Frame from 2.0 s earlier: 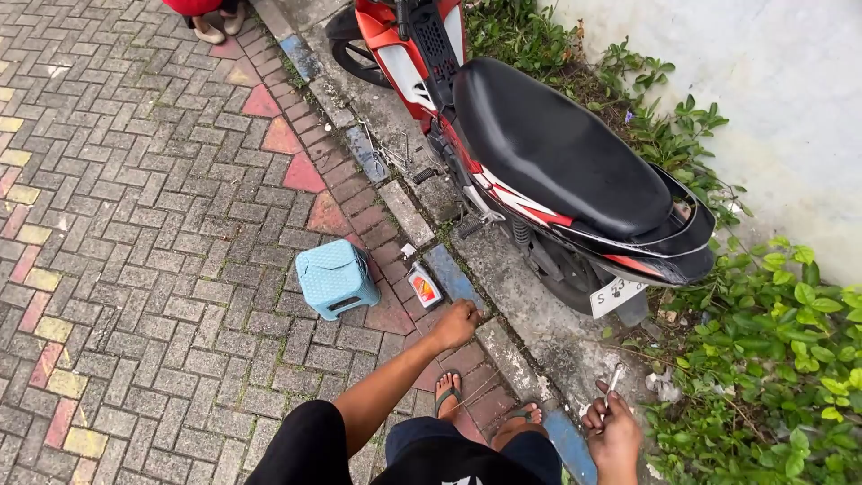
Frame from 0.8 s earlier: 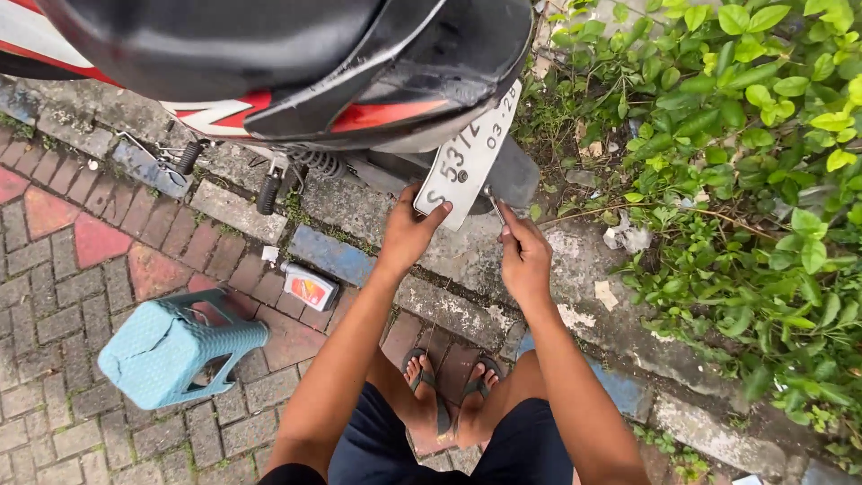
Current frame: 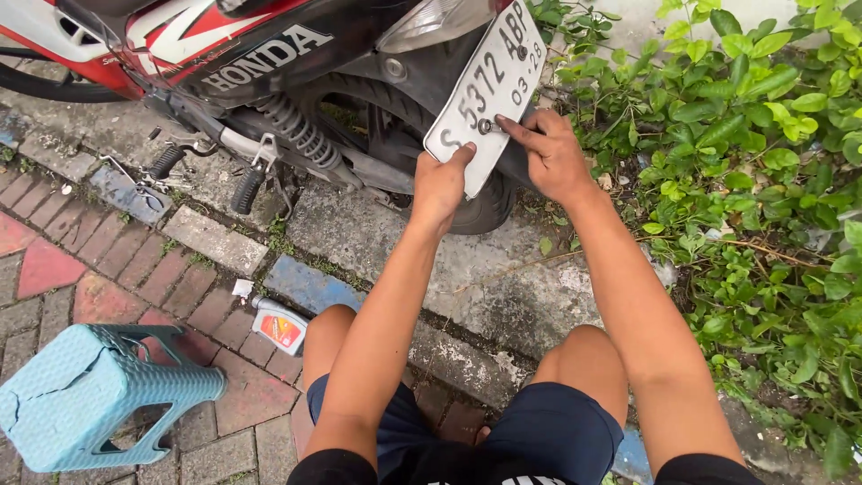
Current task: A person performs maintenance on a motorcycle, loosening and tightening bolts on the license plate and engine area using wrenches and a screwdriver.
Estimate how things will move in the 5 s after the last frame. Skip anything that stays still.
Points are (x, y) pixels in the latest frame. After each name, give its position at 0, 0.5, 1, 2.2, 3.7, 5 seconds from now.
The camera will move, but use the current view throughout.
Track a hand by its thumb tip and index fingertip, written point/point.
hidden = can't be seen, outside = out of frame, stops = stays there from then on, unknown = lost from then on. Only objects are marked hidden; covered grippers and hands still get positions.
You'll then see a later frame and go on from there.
silver ring wrench: (509, 132) (486, 158) (481, 180) (449, 98) (451, 69) (500, 156)
left hand: (476, 145)/(474, 149) (478, 151)/(474, 159) (479, 153)/(479, 162) (479, 165)/(488, 162) (468, 165)/(474, 165) (473, 156)/(475, 151)
right hand: (527, 135)/(495, 120) (473, 202)/(488, 161) (476, 221)/(468, 209) (441, 98)/(451, 90) (442, 71)/(466, 79) (515, 174)/(504, 155)

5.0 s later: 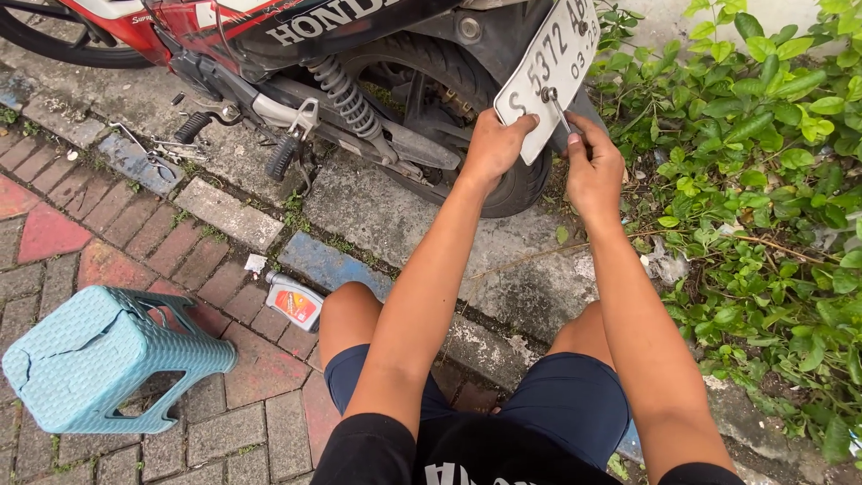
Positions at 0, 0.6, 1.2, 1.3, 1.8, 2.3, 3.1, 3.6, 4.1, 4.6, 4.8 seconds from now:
silver ring wrench: (562, 119) (567, 118) (550, 127) (550, 131) (559, 127) (561, 136) (555, 137) (558, 145) (563, 137) stops
left hand: (536, 117)/(533, 116) (536, 119)/(534, 118) (539, 120)/(532, 117) (540, 122)/(530, 119) (558, 120)/(557, 114) (547, 113)/(557, 112) (551, 93)/(555, 101) (545, 104)/(547, 113) (538, 104)/(537, 114) (536, 97)/(530, 107) (539, 99)/(531, 107)
right hand: (575, 137)/(566, 118) (572, 125)/(565, 105) (538, 157)/(555, 129) (538, 160)/(555, 132) (558, 165)/(562, 134) (563, 171)/(566, 139) (554, 172)/(566, 137) (555, 183)/(563, 158) (548, 185)/(555, 151) (562, 187)/(575, 152) (568, 177)/(568, 147)

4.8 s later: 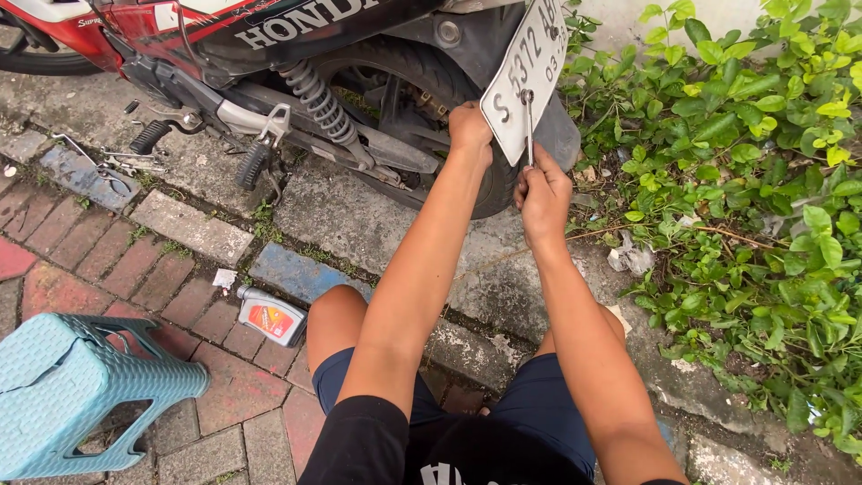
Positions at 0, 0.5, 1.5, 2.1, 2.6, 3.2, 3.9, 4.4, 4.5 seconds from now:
silver ring wrench: (529, 132) (528, 129) (557, 118) (561, 107) (549, 111) (536, 134) (536, 131) (651, 100) (662, 115)
left hand: (500, 94)/(493, 103) (504, 101)/(507, 98) (513, 103)/(506, 113) (510, 107)/(489, 128) (501, 106)/(481, 126) (499, 103)/(473, 129) (503, 105)/(487, 123) (517, 133)/(511, 129) (518, 132)/(516, 121)
right hand: (531, 171)/(530, 141) (528, 161)/(527, 137) (576, 144)/(566, 126) (579, 110)/(572, 105) (559, 110)/(562, 108) (539, 156)/(544, 150) (540, 164)/(545, 151) (685, 129)/(680, 117) (708, 139)/(705, 127)

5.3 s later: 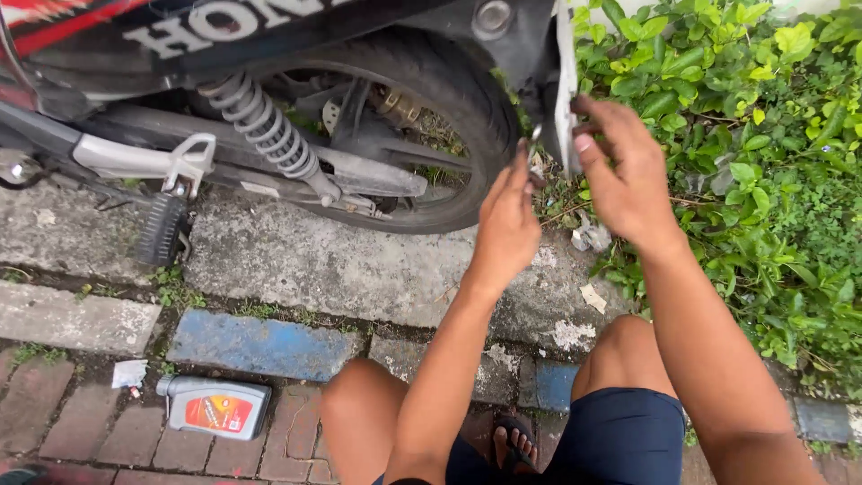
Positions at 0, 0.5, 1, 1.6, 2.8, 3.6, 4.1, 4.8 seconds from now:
silver ring wrench: (531, 151) (592, 120) (594, 121) (588, 116) (568, 137) (550, 116) (557, 115) hidden
left hand: (524, 194)/(523, 145) (584, 169)/(580, 117) (584, 153)/(582, 122) (594, 134)/(577, 112) (569, 168)/(565, 147) (547, 152)/(539, 128) (559, 149)/(550, 124) (556, 132)/(566, 118)
right hand: (581, 132)/(581, 96) (627, 110)/(615, 91) (623, 123)/(606, 99) (602, 129)/(587, 99) (596, 117)/(579, 91) (597, 117)/(581, 88) (599, 120)/(583, 90) (606, 124)/(590, 89)

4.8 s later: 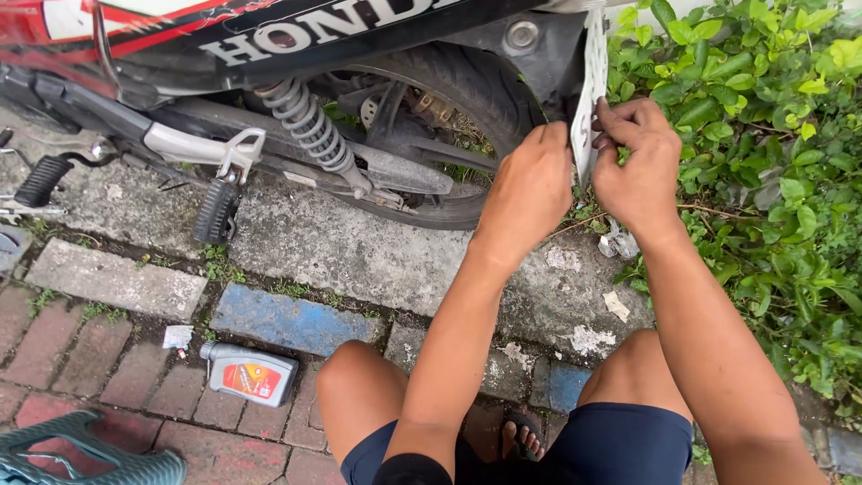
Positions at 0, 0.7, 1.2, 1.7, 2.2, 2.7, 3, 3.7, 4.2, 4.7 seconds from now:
silver ring wrench: hidden hidden hidden (512, 180) (495, 125) (521, 120) (530, 136) (551, 170) (547, 193) (528, 196)
left hand: (554, 150)/(565, 136) (584, 187)/(569, 171) (587, 192)/(583, 192) (490, 204)/(488, 210) (484, 142)/(482, 133) (520, 138)/(514, 128) (536, 112)/(530, 110) (547, 199)/(556, 181) (554, 208)/(538, 173) (499, 183)/(527, 179)
right hand: (608, 139)/(591, 105) (608, 139)/(591, 107) (615, 141)/(596, 98) (603, 153)/(585, 110) (577, 136)/(561, 111) (582, 144)/(569, 125) (584, 146)/(572, 124) (592, 158)/(571, 114) (599, 161)/(585, 107) (604, 165)/(592, 109)

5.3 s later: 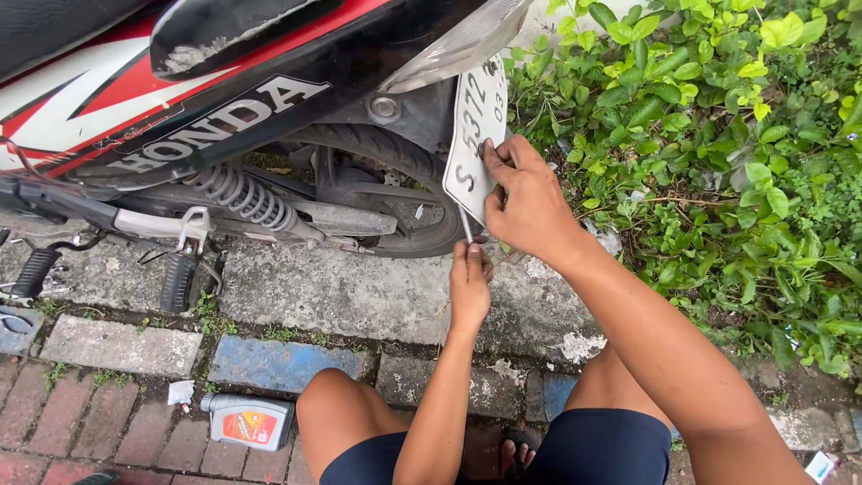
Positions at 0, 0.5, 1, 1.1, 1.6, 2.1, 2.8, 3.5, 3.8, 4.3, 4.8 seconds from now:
silver ring wrench: (466, 226) (420, 192) (410, 175) (412, 174) (423, 165) (457, 179) (491, 166) (405, 283) (369, 237) (345, 294) (372, 292)
left hand: (472, 247)/(489, 239) (413, 211)/(419, 210) (408, 187)/(412, 192) (411, 185)/(414, 190) (428, 180)/(424, 184) (454, 208)/(457, 201) (492, 189)/(500, 175) (418, 301)/(434, 317) (390, 265)/(407, 279) (385, 314)/(387, 340) (383, 316)/(399, 354)
right hand: (504, 197)/(482, 152) (482, 189)/(462, 151) (486, 180)/(477, 163) (485, 178)/(475, 161) (478, 183)/(460, 146) (476, 184)/(460, 153) (471, 183)/(455, 148) (470, 175)/(450, 150) (468, 174)/(473, 157) (458, 203)/(451, 208) (467, 214)/(456, 229)

